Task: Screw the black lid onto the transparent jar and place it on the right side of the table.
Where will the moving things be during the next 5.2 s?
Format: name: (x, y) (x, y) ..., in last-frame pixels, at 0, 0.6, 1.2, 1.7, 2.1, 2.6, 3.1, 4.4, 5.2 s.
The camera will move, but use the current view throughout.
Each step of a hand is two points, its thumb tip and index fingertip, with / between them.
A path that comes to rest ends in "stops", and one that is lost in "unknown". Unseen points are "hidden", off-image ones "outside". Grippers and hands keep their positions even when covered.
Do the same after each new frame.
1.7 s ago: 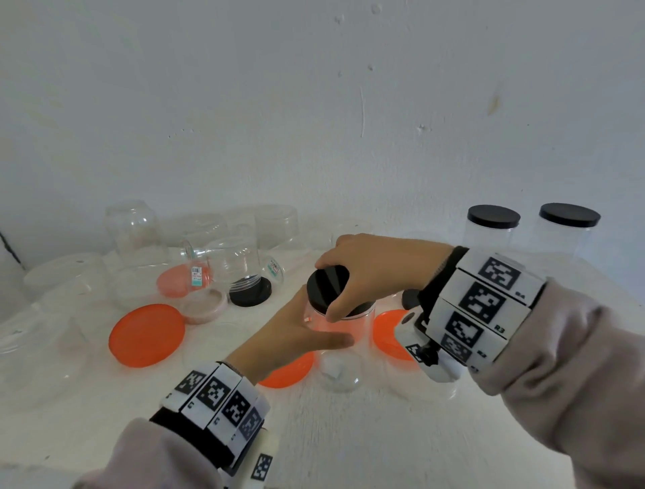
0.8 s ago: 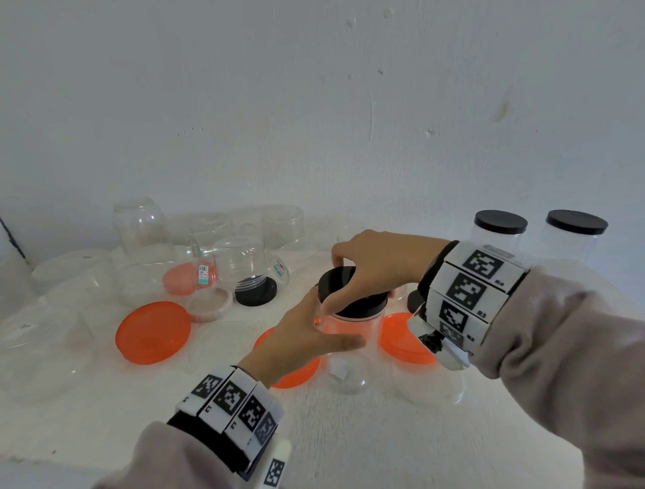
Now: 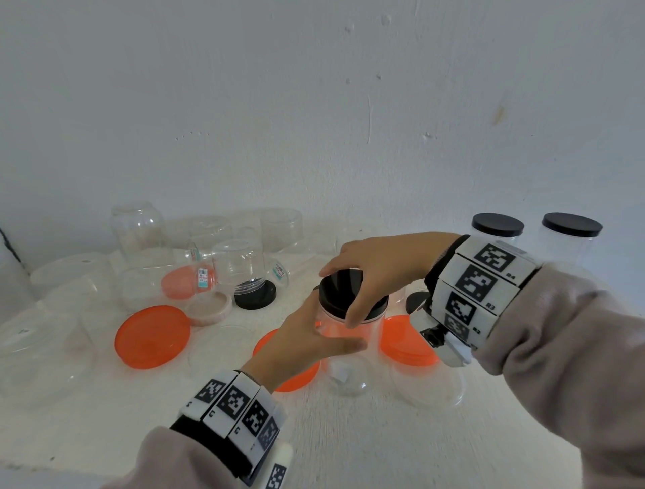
right hand: (339, 323)/(316, 276) (346, 328)/(313, 281) (324, 322)/(324, 280) (323, 322)/(328, 283) (345, 326)/(312, 281) (345, 331)/(323, 282) (323, 322)/(348, 284) (348, 331)/(317, 286) (320, 319)/(334, 285)

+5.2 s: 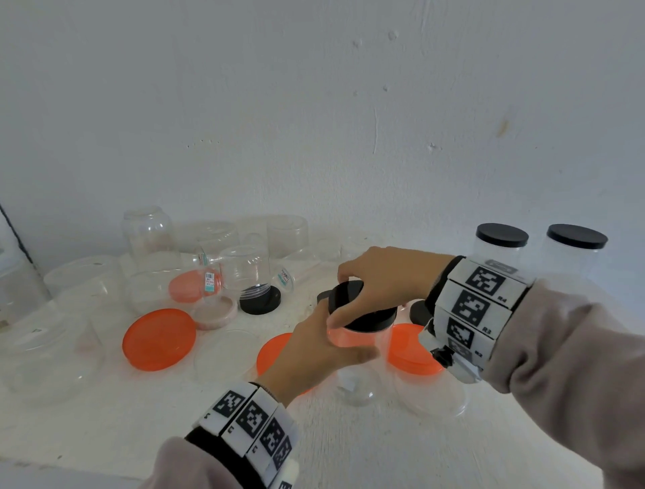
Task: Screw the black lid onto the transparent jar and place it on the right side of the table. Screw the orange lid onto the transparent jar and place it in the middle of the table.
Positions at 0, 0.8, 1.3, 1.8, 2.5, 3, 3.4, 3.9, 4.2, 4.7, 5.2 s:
black lid: (362, 307) (362, 306) (363, 306) (364, 306) (363, 308) (376, 302) outside (642, 254) (629, 265) (628, 268) (627, 271)
tall transparent jar: (358, 365) (357, 364) (359, 364) (360, 365) (360, 367) (368, 356) (569, 208) (624, 296) (616, 313) stops
orange lid: (288, 363) (288, 363) (288, 363) (288, 363) (288, 363) (288, 363) (297, 363) (298, 364) (298, 363) (298, 361) (307, 356)
left hand: (378, 351)/(358, 297) (380, 352)/(358, 296) (382, 350)/(359, 298) (385, 351)/(362, 296) (383, 353)/(361, 298) (370, 365)/(361, 305) (319, 385)/(309, 329) (319, 386)/(308, 329) (319, 384)/(308, 330) (321, 383)/(303, 330) (330, 379)/(309, 319)
right hand: (325, 324)/(339, 292) (355, 335)/(322, 289) (351, 333)/(325, 291) (351, 333)/(324, 289) (340, 330)/(366, 307) (359, 318)/(363, 293) (622, 177)/outside (612, 266)/outside (604, 273)/(634, 271) (596, 259)/(613, 267) (419, 257)/(433, 243)

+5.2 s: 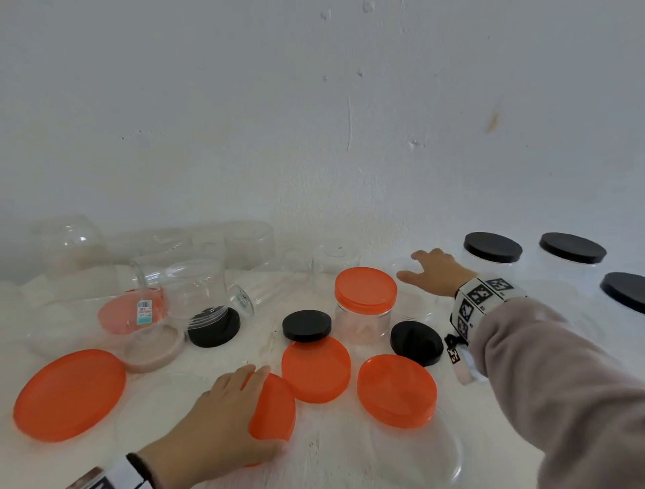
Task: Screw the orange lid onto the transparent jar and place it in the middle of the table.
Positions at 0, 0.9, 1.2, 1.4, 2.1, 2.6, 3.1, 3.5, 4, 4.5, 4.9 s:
orange lid: (260, 417) (251, 390) (237, 369) (226, 379) (246, 417) (304, 425) (302, 433) (285, 433) (295, 426) stops
short transparent jar: (413, 287) (389, 230) (347, 308) (328, 372) (298, 416) (305, 455) (302, 457) (291, 465) (299, 454) (299, 455) (302, 451)
left hand: (292, 440)/(269, 355) (290, 397)/(255, 329) (271, 347)/(248, 322) (246, 350)/(241, 323) (279, 379)/(256, 359) (336, 428)/(293, 343) (331, 457)/(298, 338) (293, 482)/(278, 378) (297, 476)/(283, 370) (296, 480)/(286, 368) (302, 472)/(284, 372)
right hand: (398, 273)/(414, 255) (378, 241)/(406, 192) (346, 318)/(368, 262) (341, 374)/(353, 344) (304, 474)/(310, 376) (319, 483)/(311, 382) (317, 477)/(317, 365) (297, 461)/(267, 349) (298, 450)/(253, 363) (303, 451)/(242, 382) (291, 457)/(254, 364)

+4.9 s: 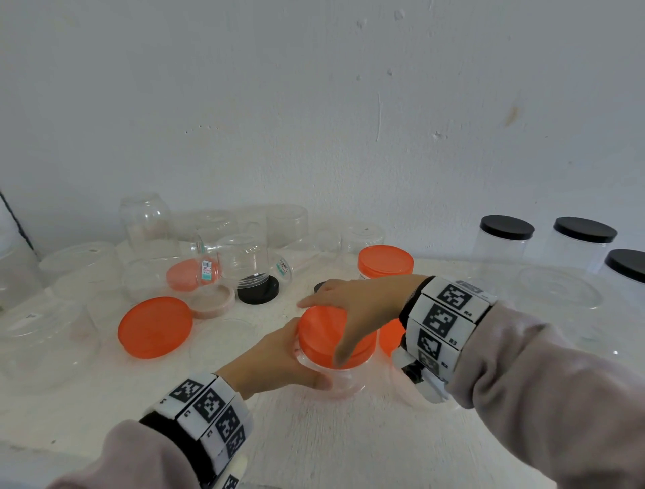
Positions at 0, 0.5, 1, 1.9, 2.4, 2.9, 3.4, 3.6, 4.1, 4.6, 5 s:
orange lid: (337, 336) (337, 337) (337, 337) (336, 338) (336, 338) (335, 338) (337, 340) (335, 340) (331, 337) (330, 333) (381, 275)
short transparent jar: (335, 374) (335, 374) (335, 375) (334, 376) (335, 376) (334, 376) (335, 377) (334, 377) (331, 374) (328, 368) (366, 307)
left hand: (335, 385)/(319, 318) (335, 388)/(320, 318) (335, 386)/(318, 319) (333, 386)/(318, 317) (335, 386)/(318, 317) (336, 386)/(319, 316) (334, 385)/(321, 320) (336, 385)/(322, 320) (338, 386)/(320, 316) (338, 389)/(324, 315) (334, 354)/(335, 312)
right hand: (329, 364)/(298, 305) (328, 365)/(297, 311) (321, 366)/(300, 306) (325, 369)/(291, 316) (322, 368)/(297, 311) (324, 368)/(293, 313) (311, 363)/(303, 308) (311, 361)/(304, 305) (311, 361)/(307, 301) (314, 364)/(310, 302) (367, 297)/(355, 243)

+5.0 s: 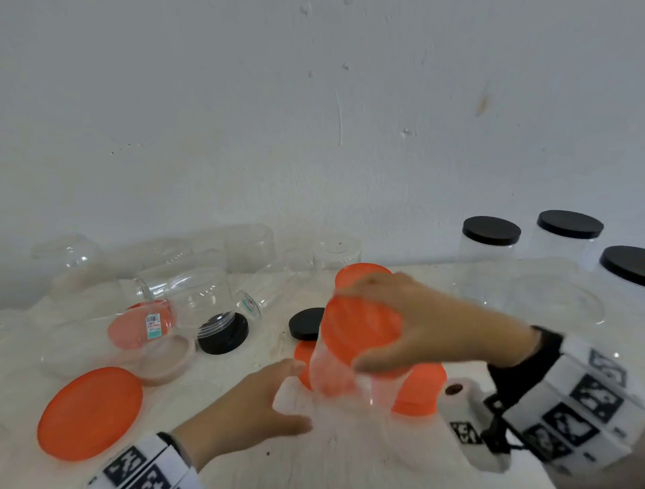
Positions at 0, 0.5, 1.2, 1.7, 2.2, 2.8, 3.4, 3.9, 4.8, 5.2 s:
orange lid: (365, 333) (417, 232) (412, 256) hidden hidden hidden hidden (402, 263) stops
short transparent jar: (351, 375) (412, 255) (410, 278) hidden hidden (412, 283) stops
orange lid: (316, 365) (335, 354) (332, 348) (327, 343) (325, 347) (317, 322) (250, 333) (237, 342) (299, 382) (298, 379)
short transparent jar: (337, 257) (337, 257) (337, 257) (337, 257) (335, 251) (330, 227) (314, 252) (302, 356) (315, 412) (315, 408)
left hand: (319, 422)/(315, 359) (349, 372)/(343, 328) (351, 379)/(339, 331) (348, 380)/(342, 328) (335, 367)/(336, 330) (340, 355)/(321, 298) (272, 323)/(252, 310) (254, 316)/(241, 310) (330, 399)/(295, 313) (330, 405)/(294, 308)
right hand: (351, 365)/(329, 285) (391, 233)/(417, 203) (385, 260)/(401, 235) (323, 246)/(329, 218) (326, 273)/(322, 239) (331, 248)/(319, 198) (312, 265)/(333, 219) (303, 374)/(316, 342) (309, 443)/(328, 355) (313, 434)/(331, 348)

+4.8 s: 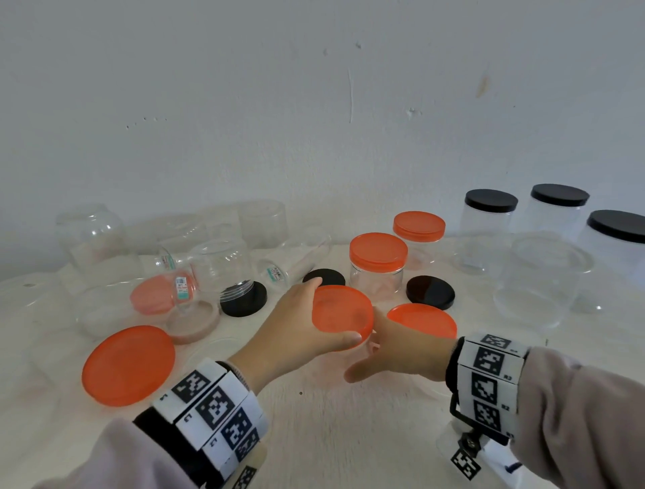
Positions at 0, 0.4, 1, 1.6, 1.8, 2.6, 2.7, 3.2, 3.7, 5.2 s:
left hand: (362, 336)/(321, 270) (362, 341)/(321, 265) (339, 365)/(316, 303) (337, 365)/(314, 295) (338, 364)/(315, 304) (342, 362)/(315, 302) stops
right hand: (340, 379)/(349, 311) (343, 373)/(351, 305) (323, 351)/(304, 282) (347, 349)/(291, 301) (318, 349)/(299, 290) (325, 346)/(302, 282) (327, 346)/(295, 290) (327, 341)/(291, 295) (328, 348)/(290, 299) (323, 344)/(298, 293)

